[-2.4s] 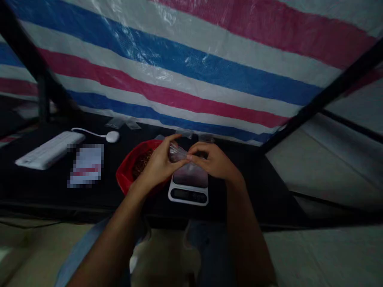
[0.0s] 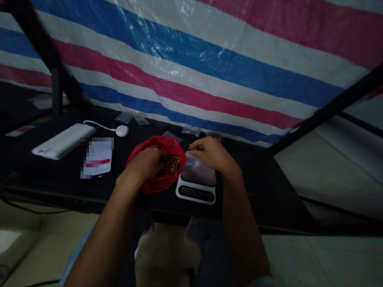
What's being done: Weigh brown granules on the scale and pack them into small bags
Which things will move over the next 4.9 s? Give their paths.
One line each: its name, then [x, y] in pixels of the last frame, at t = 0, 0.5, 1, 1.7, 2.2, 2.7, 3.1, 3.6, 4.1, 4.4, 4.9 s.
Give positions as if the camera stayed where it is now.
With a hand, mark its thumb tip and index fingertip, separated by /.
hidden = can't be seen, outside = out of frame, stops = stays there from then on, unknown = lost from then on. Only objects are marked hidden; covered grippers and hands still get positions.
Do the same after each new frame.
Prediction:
left hand: [162, 165]/[166, 162] [164, 160]/[169, 160] [187, 154]/[193, 153] [199, 158]/[205, 162] [198, 145]/[202, 147] [159, 165]/[166, 162] [158, 160]/[164, 162] [162, 162]/[167, 164] [168, 160]/[173, 162] [184, 157]/[190, 158] [194, 156]/[200, 157]
right hand: [189, 153]/[185, 153] [198, 156]/[196, 157] [200, 152]/[195, 150] [213, 142]/[208, 141] [210, 141]/[203, 141] [168, 164]/[166, 162] [171, 159]/[168, 160] [201, 156]/[198, 159] [199, 160]/[195, 157] [204, 158]/[196, 159] [207, 157]/[201, 156]

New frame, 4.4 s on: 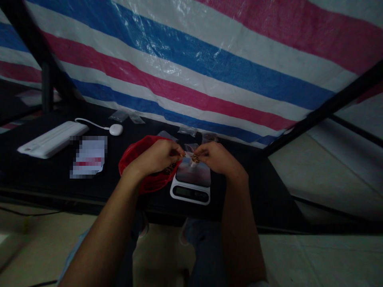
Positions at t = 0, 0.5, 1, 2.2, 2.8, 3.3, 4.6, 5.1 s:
left hand: [179, 157]/[185, 158] [189, 156]/[196, 157] [191, 158]/[199, 160] [194, 158]/[201, 160] [195, 159]/[202, 155] [198, 161]/[202, 152] [199, 166]/[205, 154] [185, 164]/[187, 164]
right hand: [199, 158]/[191, 159] [202, 157]/[196, 156] [204, 158]/[199, 155] [204, 158]/[200, 160] [199, 160]/[198, 160] [203, 154]/[201, 157] [201, 155]/[198, 155] [202, 160]/[199, 161]

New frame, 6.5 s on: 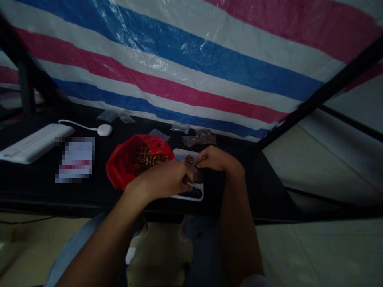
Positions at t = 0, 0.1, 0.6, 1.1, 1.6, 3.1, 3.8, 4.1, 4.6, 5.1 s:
small clear zip bag of granules: [190, 140] [190, 140] [190, 140] [190, 140] [190, 140] [190, 140] [196, 141] [196, 140] [192, 127] [158, 152]
left hand: [187, 185]/[191, 188] [182, 174]/[184, 179] [195, 187]/[199, 190] [190, 156]/[195, 156] [187, 159]/[193, 159] [181, 151]/[185, 150] [183, 136]/[187, 127] [186, 141]/[189, 140] [179, 116]/[175, 112] [145, 133]/[141, 128]
right hand: [200, 167]/[197, 169] [201, 167]/[197, 168] [194, 156]/[190, 158] [202, 148]/[198, 149] [207, 147]/[204, 148] [232, 179]/[239, 183] [231, 178]/[238, 183] [230, 180]/[237, 181] [232, 176]/[237, 181] [234, 186]/[237, 181]

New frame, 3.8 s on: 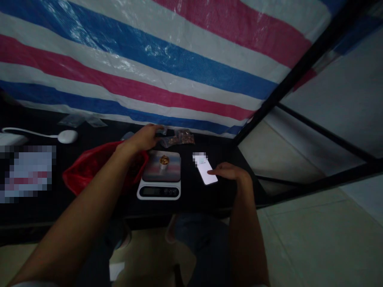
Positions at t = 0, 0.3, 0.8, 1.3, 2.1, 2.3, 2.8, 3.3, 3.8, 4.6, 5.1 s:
small clear zip bag of granules: [168, 141] [170, 140] [155, 127] [119, 153] [135, 162] [137, 160] [142, 161] [147, 160] [148, 163] [144, 162] [143, 161]
left hand: [159, 138]/[164, 128] [164, 142]/[167, 141] [148, 117]/[145, 113] [110, 137]/[107, 131] [145, 170]/[143, 161] [144, 167]/[143, 153] [145, 169]/[146, 148] [147, 167]/[151, 148] [147, 169]/[155, 150] [149, 166]/[154, 156] [150, 171]/[152, 152]
right hand: [208, 174]/[215, 178] [208, 175]/[214, 176] [209, 172]/[214, 176] [211, 181]/[214, 176] stops

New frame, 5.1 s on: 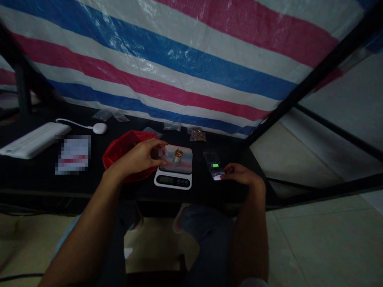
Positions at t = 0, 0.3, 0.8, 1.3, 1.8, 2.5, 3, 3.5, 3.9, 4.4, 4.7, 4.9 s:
small clear zip bag of granules: [160, 152] [160, 151] [153, 144] [156, 145] [151, 146] [161, 150] [157, 148] [155, 141] [164, 148] [160, 145] [164, 150] [164, 152]
tiny translucent measuring cup: [178, 155] [178, 155] [178, 155] [178, 155] [183, 150] [173, 148] [162, 141] hidden hidden hidden hidden hidden
left hand: [167, 161]/[168, 145] [166, 156]/[168, 146] [155, 138]/[155, 126] [162, 147]/[160, 132] [155, 144]/[150, 129] [165, 158]/[164, 136] [162, 153]/[161, 136] [161, 142]/[154, 124] [168, 154]/[163, 127] [169, 151]/[160, 127] [158, 140]/[159, 142] [156, 141]/[157, 142]
right hand: [221, 177]/[224, 173] [221, 178]/[224, 173] [222, 177]/[224, 174] [178, 161]/[179, 152] [181, 155]/[182, 147] [168, 153]/[162, 143] [163, 146]/[157, 135] [176, 148]/[175, 142] [178, 142]/[177, 142] [164, 150]/[164, 150] [172, 143]/[172, 145] [172, 144]/[172, 146]

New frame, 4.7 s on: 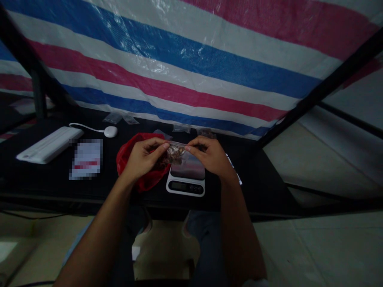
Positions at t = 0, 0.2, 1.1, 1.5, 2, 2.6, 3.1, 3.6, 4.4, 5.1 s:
small clear zip bag of granules: [175, 154] [175, 155] [175, 154] [176, 152] [177, 155] [202, 138] [194, 140] stops
left hand: [171, 145]/[171, 146] [170, 146]/[170, 146] [173, 145]/[172, 147] [174, 143]/[172, 144] [181, 148]/[179, 151] [170, 148]/[171, 150] [173, 150]/[173, 152] [179, 146]/[176, 147] [156, 158]/[165, 154] [165, 161]/[169, 161]
right hand: [186, 148]/[185, 150] [186, 148]/[186, 151] [181, 148]/[179, 152] [187, 150]/[186, 153] [183, 151]/[182, 155] [218, 137]/[217, 131] [235, 178]/[237, 175] [233, 181]/[236, 176] stops

